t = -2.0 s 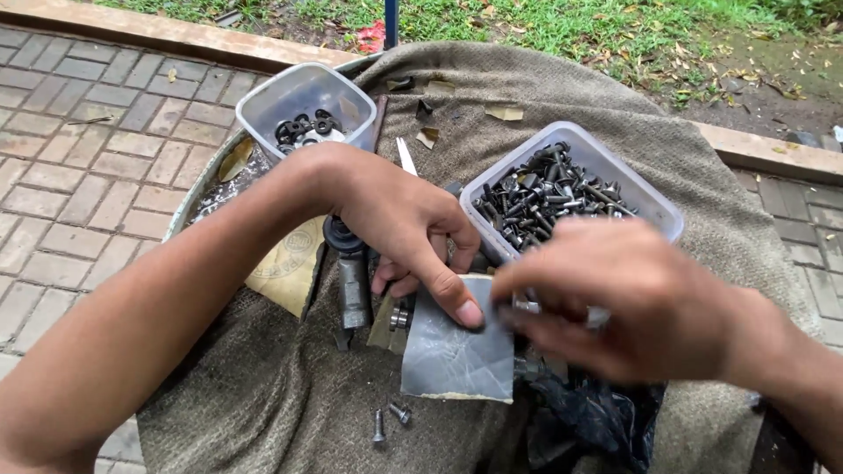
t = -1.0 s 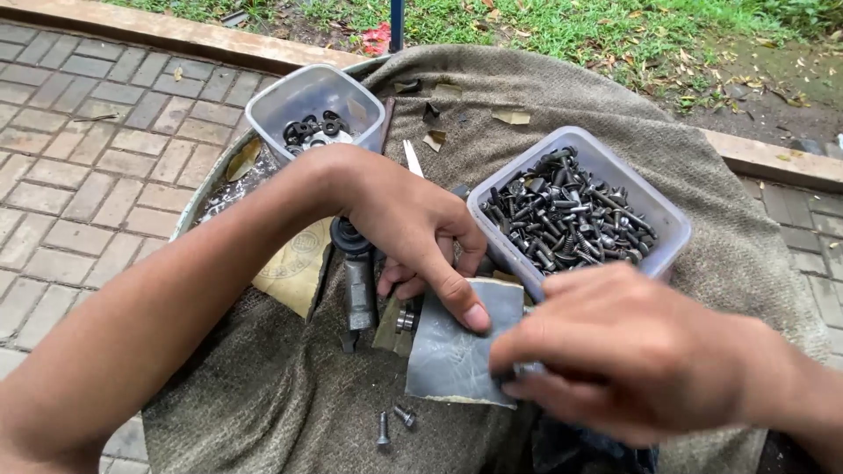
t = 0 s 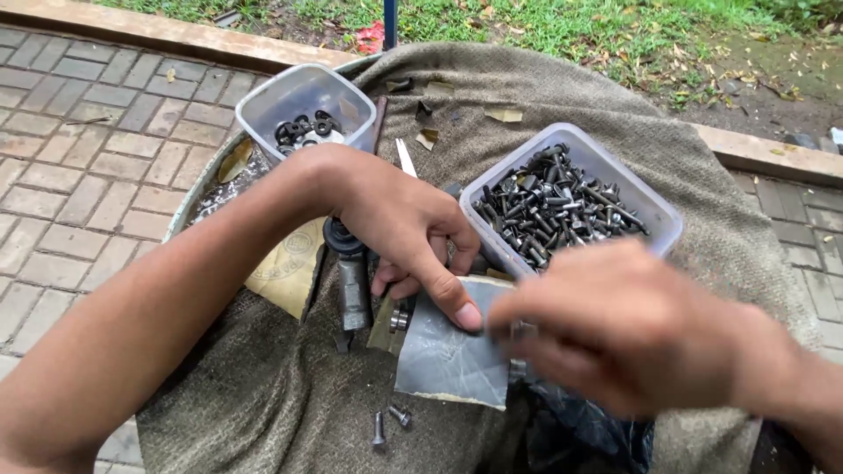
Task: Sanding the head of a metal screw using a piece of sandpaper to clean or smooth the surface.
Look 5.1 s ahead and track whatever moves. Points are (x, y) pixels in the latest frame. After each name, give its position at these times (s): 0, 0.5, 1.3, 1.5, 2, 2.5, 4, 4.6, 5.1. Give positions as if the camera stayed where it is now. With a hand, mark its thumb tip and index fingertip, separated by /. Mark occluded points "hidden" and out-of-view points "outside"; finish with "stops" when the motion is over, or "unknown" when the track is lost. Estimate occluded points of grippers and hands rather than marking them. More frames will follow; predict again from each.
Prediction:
small dark metal screw: (498, 334) (502, 329) (503, 326) (511, 285) (508, 309) hidden hidden hidden hidden
right hand: (513, 341)/(487, 331) (511, 338)/(495, 331) (509, 333)/(494, 333) (509, 295)/(511, 284) (509, 320)/(501, 310) (517, 367)/(511, 367) (500, 296)/(531, 287) (493, 323)/(538, 313) (493, 310)/(527, 300)

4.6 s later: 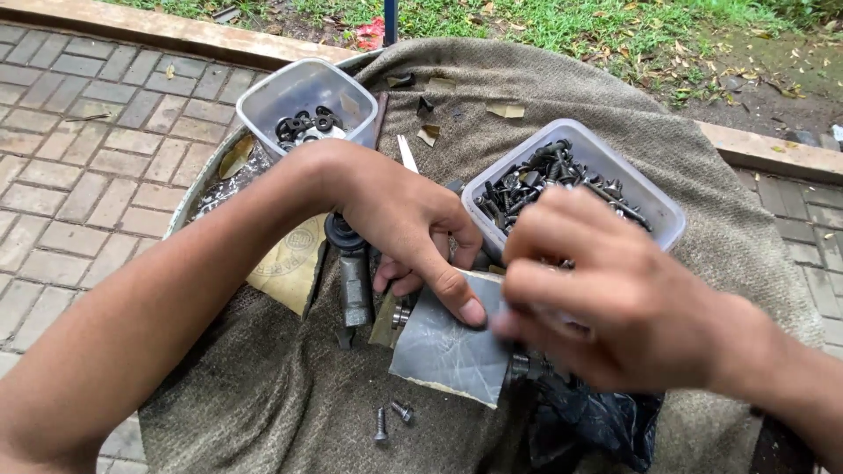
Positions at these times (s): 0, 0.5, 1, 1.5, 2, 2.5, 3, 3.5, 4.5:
left hand: (475, 323)/(434, 289) (474, 326)/(435, 291) (473, 324)/(436, 288) (471, 324)/(437, 288) (473, 327)/(435, 290) (477, 322)/(437, 287) (473, 323)/(439, 288) (474, 325)/(423, 284) (476, 327)/(375, 329)
right hand: (492, 319)/(537, 309) (492, 306)/(526, 296) (485, 351)/(532, 331) (491, 394)/(528, 373) (510, 338)/(522, 298) (530, 322)/(524, 307) (521, 317)/(531, 308) (515, 332)/(520, 324) (513, 322)/(512, 306)

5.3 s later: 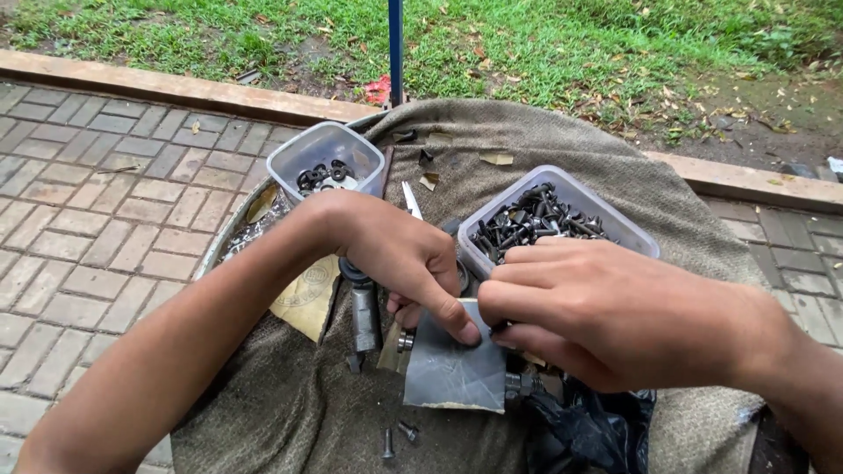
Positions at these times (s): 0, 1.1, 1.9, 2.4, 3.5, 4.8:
small dark metal screw: (498, 327) (494, 331) (497, 366) (495, 335) (493, 302) (490, 355)
left hand: (468, 344)/(414, 329) (465, 342)/(412, 329) (468, 347)/(398, 353) stops
right hand: (504, 336)/(524, 337) (505, 336)/(513, 333) (493, 380)/(505, 373) (500, 344)/(511, 339) (490, 314)/(508, 304) (501, 364)/(480, 367)

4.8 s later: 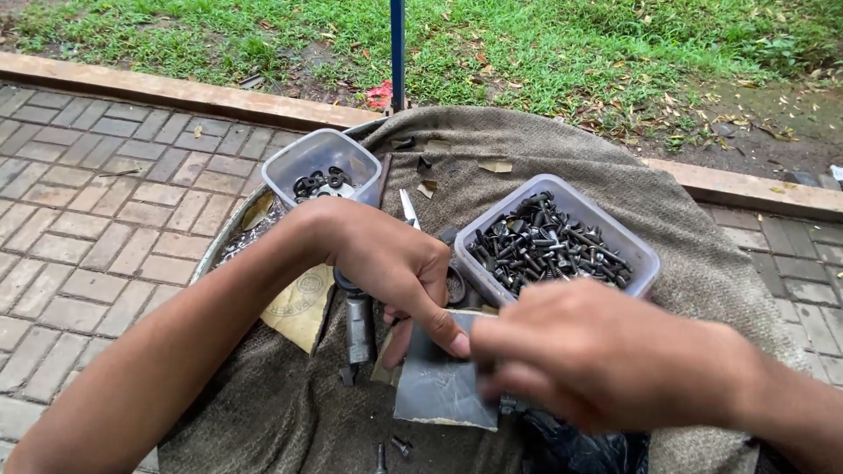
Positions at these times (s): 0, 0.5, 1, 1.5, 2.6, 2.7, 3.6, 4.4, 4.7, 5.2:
small dark metal screw: (485, 370) (487, 383) (484, 342) (492, 322) (491, 314) (487, 386) (486, 382) (485, 391) (487, 389) (486, 401)
right hand: (495, 381)/(475, 382) (489, 398)/(460, 367) (480, 351)/(506, 347) (485, 335)/(513, 325) (484, 327)/(512, 316) (481, 404)/(470, 380) (495, 396)/(472, 384) (483, 408)/(504, 394) (495, 403)/(488, 399) (487, 412)/(519, 406)

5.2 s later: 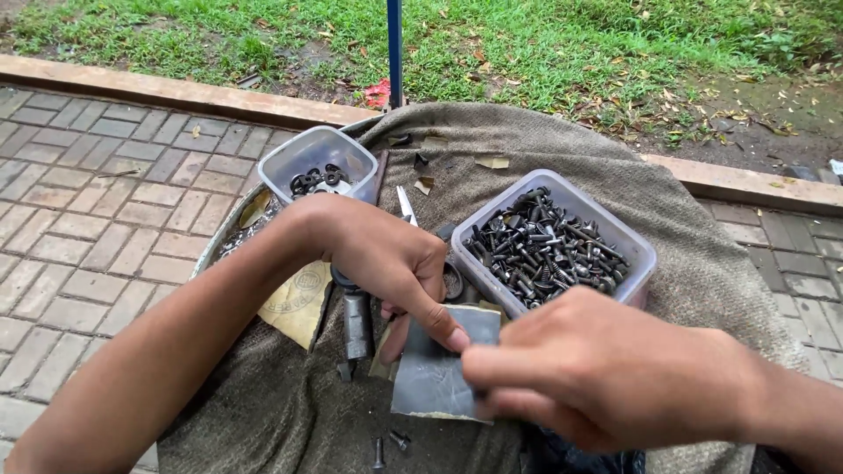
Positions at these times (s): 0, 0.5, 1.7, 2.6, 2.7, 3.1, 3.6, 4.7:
small dark metal screw: (481, 394) (481, 350) (479, 400) (482, 355) (484, 324) (482, 382) (483, 395) (480, 392)
right hand: (482, 404)/(514, 399) (486, 350)/(477, 358) (483, 412)/(510, 400) (491, 358)/(472, 367) (494, 328)/(499, 332) (499, 393)/(486, 402) (489, 407)/(501, 409) (486, 398)/(500, 400)

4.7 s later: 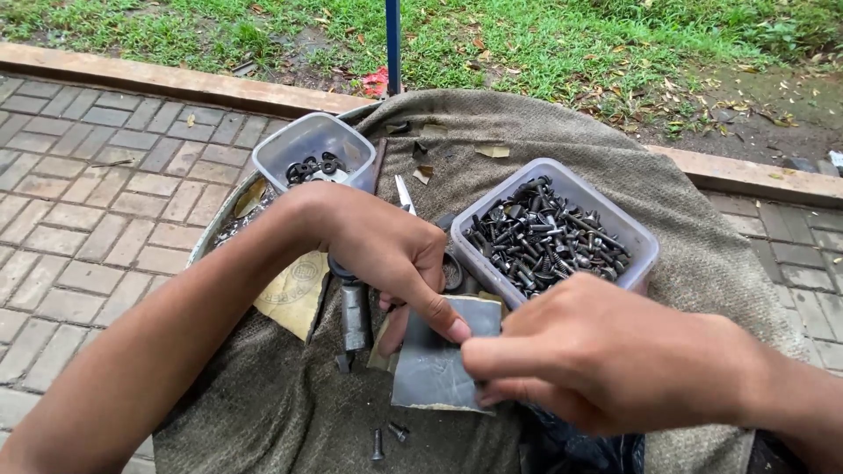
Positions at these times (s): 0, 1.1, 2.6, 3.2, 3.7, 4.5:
small dark metal screw: (481, 384) (486, 396) hidden hidden (492, 350) (497, 353)
left hand: (463, 345)/(389, 358) (463, 345)/(392, 360) (459, 344)/(386, 356) (458, 342)/(389, 357) (467, 346)/(392, 361) (464, 341)/(398, 335)
right hand: (487, 390)/(501, 392) (488, 404)/(507, 408) (488, 362)/(483, 381) (490, 354)/(458, 349) (490, 384)/(499, 346) (504, 362)/(496, 345)

